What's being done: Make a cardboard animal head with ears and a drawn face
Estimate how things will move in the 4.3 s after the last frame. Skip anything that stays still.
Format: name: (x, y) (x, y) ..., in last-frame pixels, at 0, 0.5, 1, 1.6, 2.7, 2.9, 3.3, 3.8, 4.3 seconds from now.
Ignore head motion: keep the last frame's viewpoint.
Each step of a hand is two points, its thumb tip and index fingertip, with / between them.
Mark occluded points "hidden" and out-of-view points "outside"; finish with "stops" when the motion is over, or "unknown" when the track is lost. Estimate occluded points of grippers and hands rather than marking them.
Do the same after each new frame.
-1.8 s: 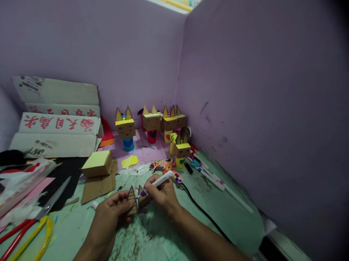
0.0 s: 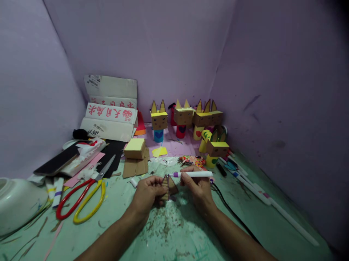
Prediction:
white marker with purple tip: (192, 175) (192, 176) (191, 178) (190, 178) (192, 182) (191, 182) (191, 182) (195, 171) (193, 173)
right hand: (181, 172)/(181, 175) (181, 173)/(181, 177) (180, 177)/(181, 181) (179, 179)/(180, 182) (179, 184)/(180, 187) (179, 185)/(180, 187) (180, 185)/(180, 187) (186, 170)/(185, 173) (183, 171)/(183, 175)

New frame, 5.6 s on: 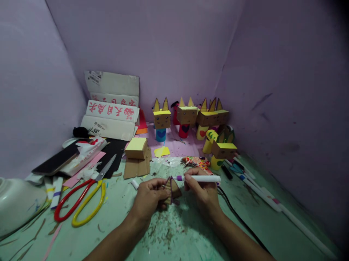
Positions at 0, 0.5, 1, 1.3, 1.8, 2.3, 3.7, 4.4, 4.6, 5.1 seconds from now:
white marker with purple tip: (198, 178) (196, 180) (202, 178) (197, 180) (195, 185) (186, 184) (178, 180) (185, 185) (205, 176) (199, 186)
cardboard triangle ear: (167, 192) (168, 191) (168, 191) (167, 191) (166, 190) (155, 182) (159, 190) (163, 199) (165, 200) (167, 199)
left hand: (173, 191)/(173, 186) (174, 190)/(173, 185) (173, 191)/(171, 185) (172, 191)/(172, 185) (171, 190)/(170, 184) (159, 179)/(155, 177) (164, 187)/(159, 191) (164, 198)/(162, 196) (168, 197)/(165, 195) (171, 196)/(170, 195)
right hand: (185, 175)/(185, 180) (185, 177)/(185, 181) (189, 175)/(188, 180) (184, 178)/(184, 182) (183, 185)/(184, 189) (178, 187)/(177, 174) (181, 185)/(175, 184) (188, 175)/(183, 177) (191, 173)/(196, 176) (187, 181)/(187, 188)

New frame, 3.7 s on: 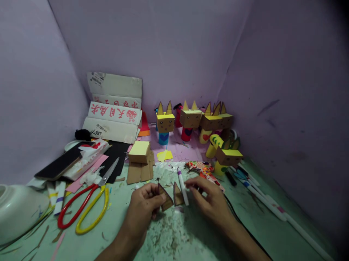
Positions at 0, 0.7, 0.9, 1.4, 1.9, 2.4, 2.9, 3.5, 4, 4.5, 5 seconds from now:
white marker with purple tip: (183, 186) (190, 192) (211, 185) (204, 194) (199, 200) (202, 198) (206, 192) (203, 184) (194, 195) (197, 197) (199, 201)
cardboard triangle ear: (165, 199) (168, 207) (170, 208) (172, 208) (173, 212) (174, 212) (174, 211) (174, 202) (175, 194) (167, 190) (169, 191)
left hand: (169, 196)/(164, 199) (169, 205)/(167, 203) (173, 204)/(170, 203) (177, 204)/(175, 203) (176, 206)/(177, 206) (177, 206)/(177, 206) (177, 206)/(177, 205) (175, 199)/(175, 197) (182, 204)/(178, 202) (171, 194)/(168, 194) (152, 182)/(151, 176)
right hand: (186, 192)/(179, 190) (192, 182)/(187, 184) (197, 181)/(202, 184) (192, 189)/(193, 196) (187, 195)/(188, 201) (190, 192)/(190, 198) (193, 187)/(193, 194) (191, 181)/(188, 175) (178, 202)/(181, 188) (183, 190)/(180, 181) (188, 191)/(183, 183)

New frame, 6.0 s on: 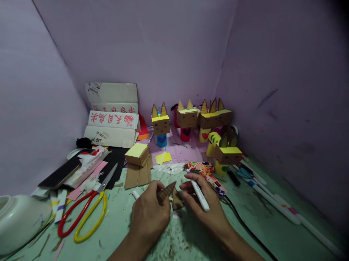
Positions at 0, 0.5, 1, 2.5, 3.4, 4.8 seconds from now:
white marker with purple tip: (198, 193) (198, 191) (195, 190) (196, 206) (202, 198) (213, 191)
cardboard triangle ear: (166, 192) (168, 198) (175, 199) (175, 195) stops
cardboard triangle ear: (177, 200) (177, 199) (179, 208) stops
left hand: (164, 198)/(164, 193) (170, 202)/(168, 195) (174, 199)/(171, 200) (176, 205)/(175, 214) (176, 202)/(174, 215) (177, 201)/(172, 217)
right hand: (182, 194)/(184, 179) (184, 191)/(186, 178) (180, 197)/(185, 178) (181, 200)/(180, 208) (188, 191)/(186, 196) (198, 182)/(195, 187)

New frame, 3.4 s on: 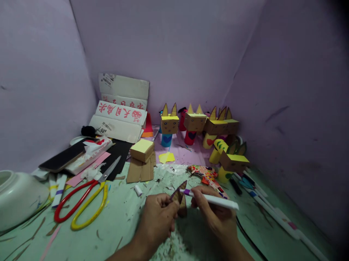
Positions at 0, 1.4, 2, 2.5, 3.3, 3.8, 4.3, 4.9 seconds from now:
white marker with purple tip: (210, 199) (220, 193) (218, 194) (218, 194) (215, 197) (202, 192) (213, 185) (207, 195)
cardboard triangle ear: (179, 194) (178, 194) (178, 193) (177, 193) (177, 192) (182, 195) (172, 198) (174, 200)
left hand: (180, 201)/(177, 213) (181, 200)/(174, 215) (179, 199)/(174, 214) (180, 198)/(174, 214) (180, 197)/(173, 213) (184, 201)/(179, 211) (174, 198)/(170, 198) (176, 202)/(172, 201)
right hand: (196, 190)/(192, 196) (206, 183)/(201, 188) (205, 184)/(201, 193) (203, 185)/(199, 194) (202, 187)/(198, 192) (185, 200)/(190, 182) (202, 182)/(195, 182) (196, 192)/(190, 189)

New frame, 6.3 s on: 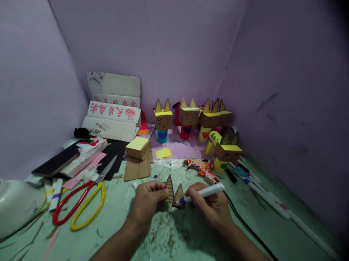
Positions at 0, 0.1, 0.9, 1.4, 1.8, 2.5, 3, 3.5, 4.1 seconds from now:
white marker with purple tip: (202, 193) (203, 192) (205, 189) (202, 194) (203, 190) (202, 185) (191, 188) (191, 183) (215, 179)
cardboard triangle ear: (169, 191) (169, 192) (170, 192) (170, 192) (170, 193) (169, 192) (166, 188) (175, 199) (170, 190)
left hand: (171, 191)/(168, 192) (171, 191)/(168, 192) (172, 193)/(168, 193) (171, 193)/(167, 192) (171, 193)/(168, 192) (169, 193)/(168, 193) (167, 189)/(166, 189) (178, 199)/(176, 203) (176, 191)/(175, 199)
right hand: (190, 188)/(185, 201) (190, 187)/(185, 198) (192, 186)/(187, 190) (188, 191)/(184, 205) (193, 184)/(187, 192) (195, 185)/(189, 171) (201, 201)/(179, 178) (177, 189)/(180, 177) (202, 175)/(198, 172)

